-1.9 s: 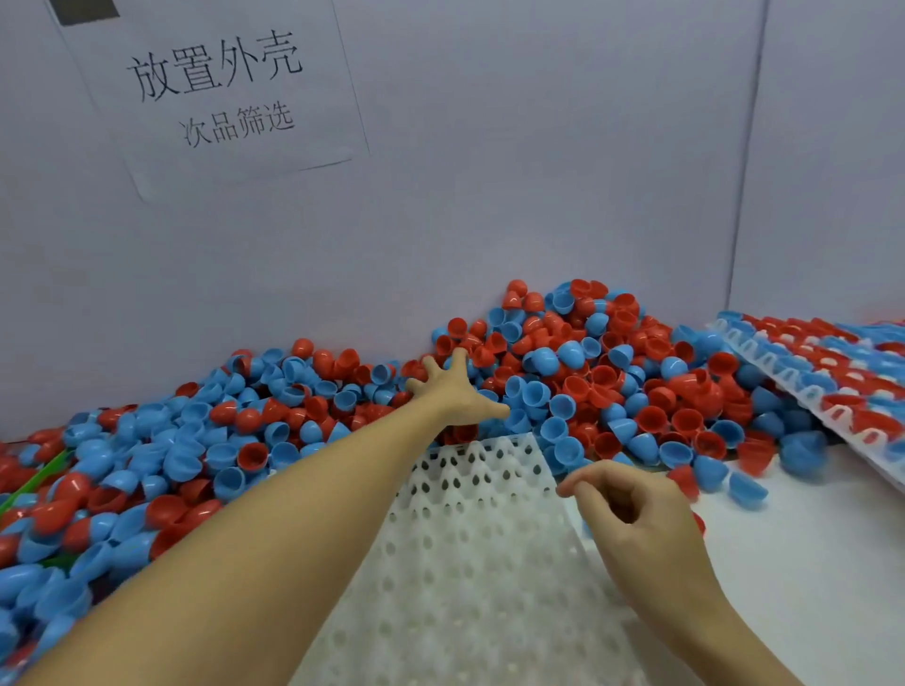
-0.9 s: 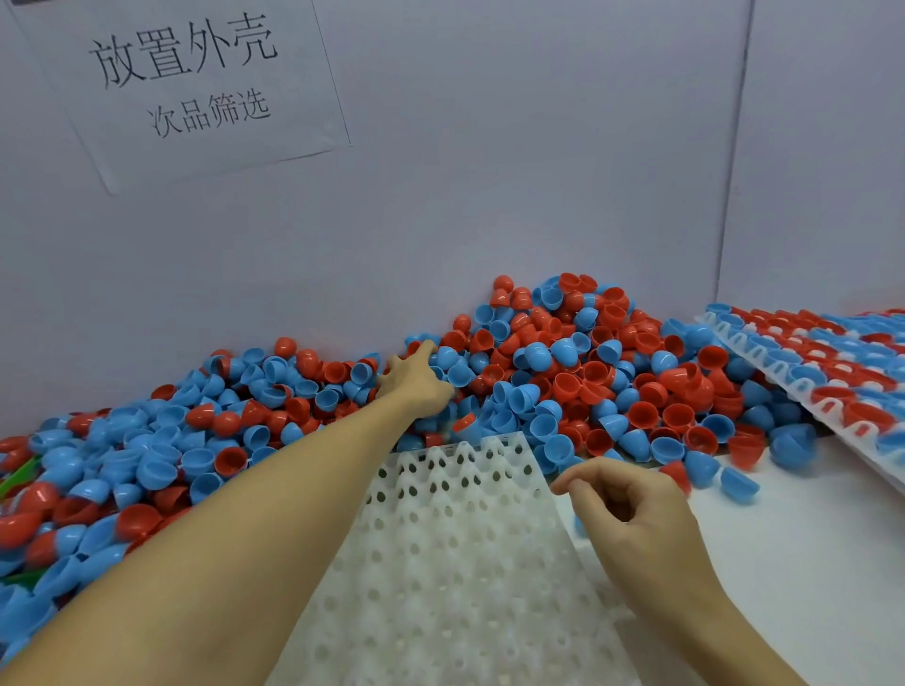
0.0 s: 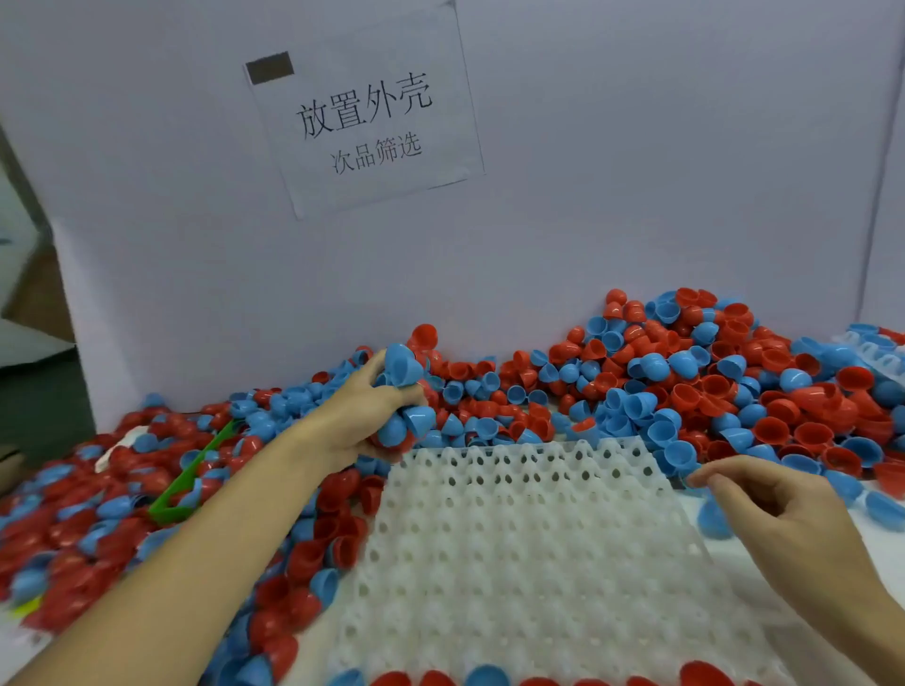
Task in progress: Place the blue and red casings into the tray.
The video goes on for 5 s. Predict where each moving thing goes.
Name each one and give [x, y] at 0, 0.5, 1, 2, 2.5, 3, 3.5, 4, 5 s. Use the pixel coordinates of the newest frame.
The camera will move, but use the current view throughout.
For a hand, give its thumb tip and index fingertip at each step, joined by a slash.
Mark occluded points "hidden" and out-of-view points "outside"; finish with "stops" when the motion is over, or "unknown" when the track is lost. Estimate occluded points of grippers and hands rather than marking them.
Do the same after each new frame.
bunch of blue and red casings: [403, 396] [385, 413] [429, 451] [421, 422] [333, 467] [339, 483] [350, 496] [363, 498] [357, 527]
blue hinged casing: hidden hidden [421, 428] [592, 516] [726, 599] [720, 641] [710, 638] [715, 644] [715, 644]
left hand: [426, 389]/[427, 368] [407, 421]/[402, 386] [464, 444]/[459, 421] [452, 415]/[441, 382] [362, 450]/[341, 432] [364, 463]/[352, 450] [378, 480]/[364, 452] [393, 485]/[370, 448] [392, 527]/[381, 458]
right hand: [708, 480]/[684, 488] [504, 380]/[491, 389] [433, 432]/[402, 427] [588, 501]/[588, 499] [707, 576]/[712, 578] [703, 625]/[704, 614] [695, 606]/[696, 612] [465, 442]/[443, 430] [414, 428]/[386, 428]

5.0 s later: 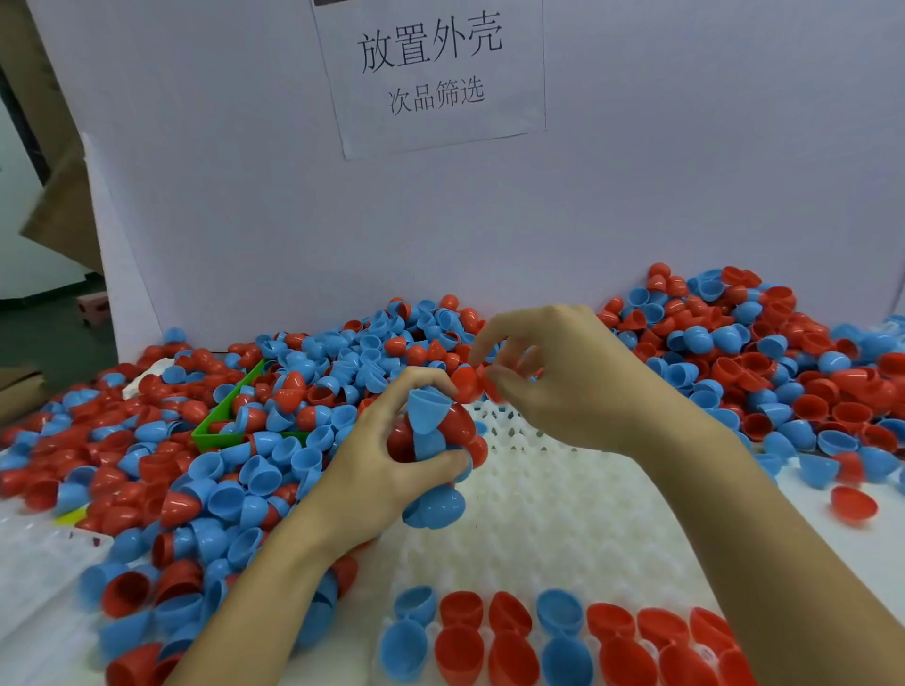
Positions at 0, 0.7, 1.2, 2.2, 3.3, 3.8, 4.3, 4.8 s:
bunch of blue and red casings: [436, 453] [417, 439] [405, 429] [381, 416] [423, 429] [426, 431] [431, 448] [411, 423]
red hinged casing: [478, 383] [656, 457] [743, 558] hidden hidden hidden hidden [729, 563]
blue hinged casing: hidden hidden hidden hidden hidden [391, 388] [420, 403] [523, 338]
left hand: [471, 456]/[461, 389] [452, 432]/[433, 378] [428, 420]/[418, 372] [406, 401]/[388, 372] [445, 411]/[428, 371] [467, 419]/[435, 367] [463, 437]/[452, 371] [445, 425]/[417, 349]
right hand: [494, 364]/[467, 361] [635, 442]/[636, 449] [724, 542]/[716, 546] [478, 426]/[469, 416] [484, 365]/[461, 345] [445, 371]/[425, 359] [425, 391]/[423, 384] [533, 337]/[523, 346]

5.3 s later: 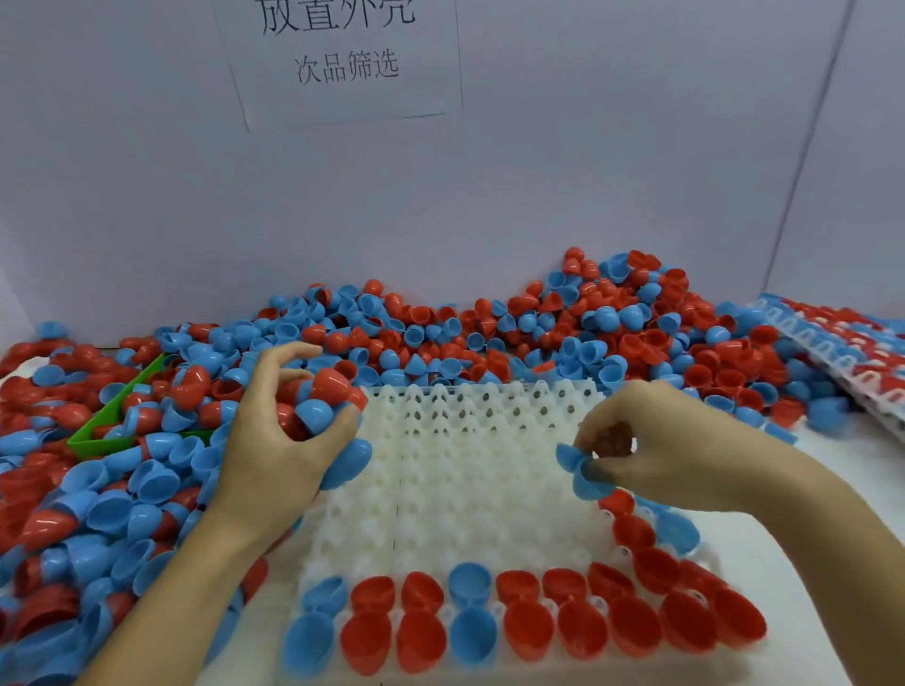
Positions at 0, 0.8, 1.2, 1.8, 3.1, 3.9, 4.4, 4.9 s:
bunch of blue and red casings: [325, 419] [342, 425] [339, 424] [334, 423] [340, 430] [336, 430] [352, 438] [353, 437]
blue hinged casing: [584, 472] [583, 523] [569, 524] stops
red hinged casing: hidden hidden [359, 399] [376, 364] [411, 373] [529, 444] [540, 528] [537, 528]
left hand: [362, 404]/[327, 351] [354, 396]/[346, 369] [345, 392]/[356, 372] [335, 392]/[351, 375] [350, 399]/[356, 380] [340, 394]/[349, 376] [362, 407]/[369, 387] [359, 401]/[368, 378]
right hand: [570, 465]/[565, 464] [584, 509]/[572, 501] [399, 391]/[383, 346] [406, 353]/[397, 337] [422, 363]/[410, 358] [522, 434]/[519, 433] [548, 521]/[540, 516] [524, 497]/[528, 499]

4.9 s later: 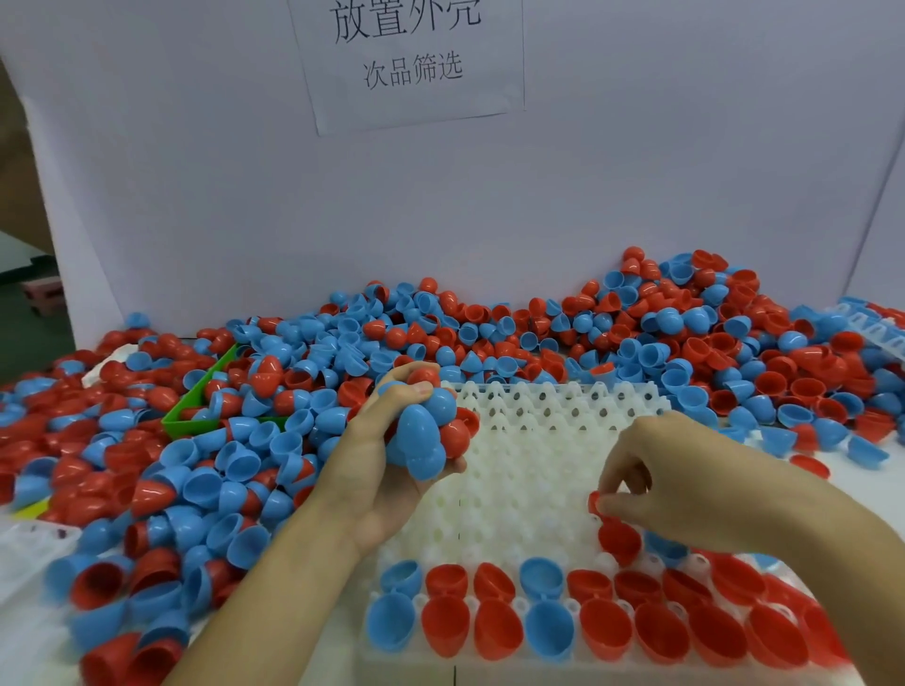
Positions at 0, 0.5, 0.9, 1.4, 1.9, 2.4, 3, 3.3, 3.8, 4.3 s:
bunch of blue and red casings: [428, 429] [407, 416] [419, 421] [420, 418] [420, 418] [418, 419] [422, 420] [424, 420] [421, 421] [416, 423]
red hinged casing: hidden [445, 402] [452, 393] [459, 391] [457, 363] [459, 362] [450, 350] [451, 352] [454, 353] [508, 359]
left hand: [436, 394]/[442, 373] [420, 391]/[425, 365] [433, 392]/[432, 376] [429, 387]/[429, 369] [428, 392]/[430, 369] [435, 392]/[432, 372] [429, 394]/[430, 370] [427, 397]/[429, 370] [431, 402]/[432, 370] [433, 408]/[437, 373]
right hand: [591, 498]/[594, 499] [440, 390]/[440, 381] [451, 385]/[457, 369] [459, 383]/[454, 364] [487, 363]/[468, 344] [481, 372]/[467, 365] [454, 350]/[454, 376] [465, 360]/[461, 380] [452, 335]/[459, 381] [504, 353]/[509, 369]

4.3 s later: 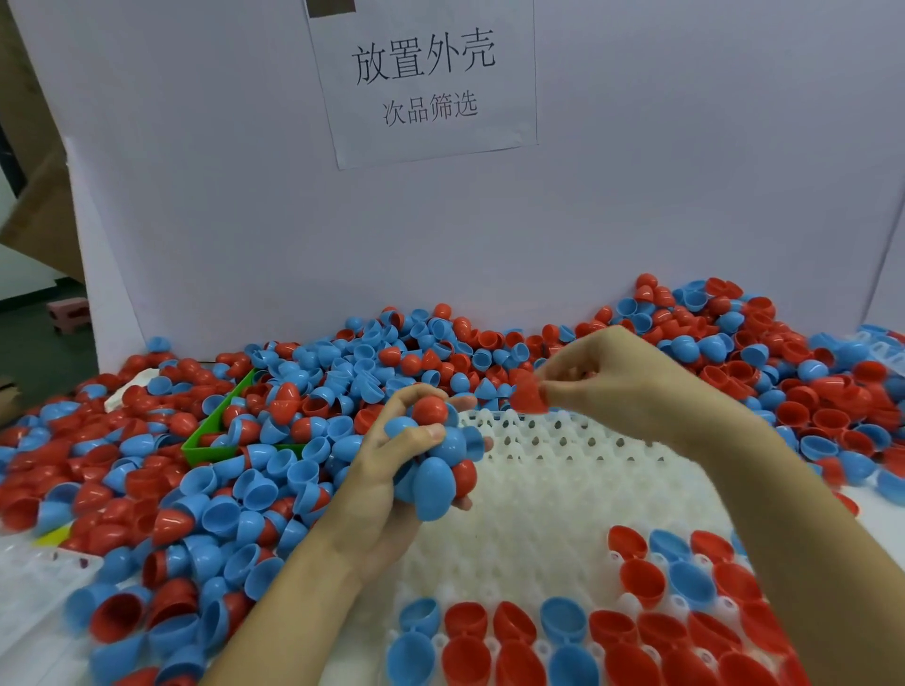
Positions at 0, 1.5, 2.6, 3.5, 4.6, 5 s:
bunch of blue and red casings: [436, 457] [434, 449] [428, 448] [417, 454] [434, 461] [437, 463]
red hinged casing: [527, 393] [593, 571] stops
blue hinged casing: [434, 485] [443, 462] [435, 390] [517, 356] [552, 563] [551, 561]
left hand: [454, 442]/[456, 406] [450, 418]/[436, 402] [427, 397]/[433, 391] [419, 397]/[419, 395] [439, 413]/[432, 402] [445, 413]/[439, 401]
right hand: [522, 385]/[528, 402] [499, 436]/[490, 417] [449, 375]/[455, 374] [535, 356]/[517, 345] [546, 555]/[513, 508] [536, 525]/[507, 498]

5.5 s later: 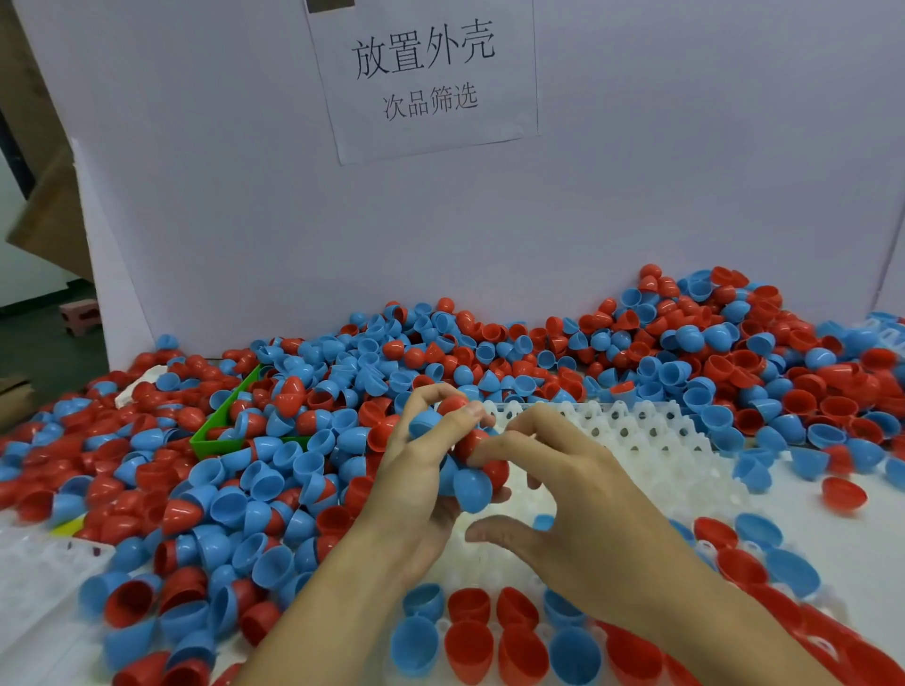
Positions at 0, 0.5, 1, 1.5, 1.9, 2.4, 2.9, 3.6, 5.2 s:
bunch of blue and red casings: [464, 455] [468, 451] [466, 454] [467, 453] [454, 455] [445, 449] [429, 450] [440, 441] [442, 443]
blue hinged casing: [468, 488] [509, 438] [518, 449] [521, 463] [533, 434] [549, 428] [435, 258] [518, 539] [500, 526]
small red casing: hidden [505, 466] [516, 474] [517, 466] [518, 459] [532, 444] [344, 317] hidden hidden
left hand: [485, 409]/[478, 401] [486, 414]/[474, 409] [500, 424]/[488, 413] [504, 431]/[489, 425] [485, 418]/[471, 416] [478, 412]/[467, 412] [457, 419]/[441, 416] [465, 406]/[449, 406] [465, 405]/[448, 402]
right hand: [457, 538]/[457, 463] [524, 423]/[503, 430] [547, 432]/[522, 431] [515, 465]/[521, 440] [530, 433]/[522, 427] [534, 436]/[538, 426] [434, 263]/[439, 255] [516, 536]/[500, 527] unknown

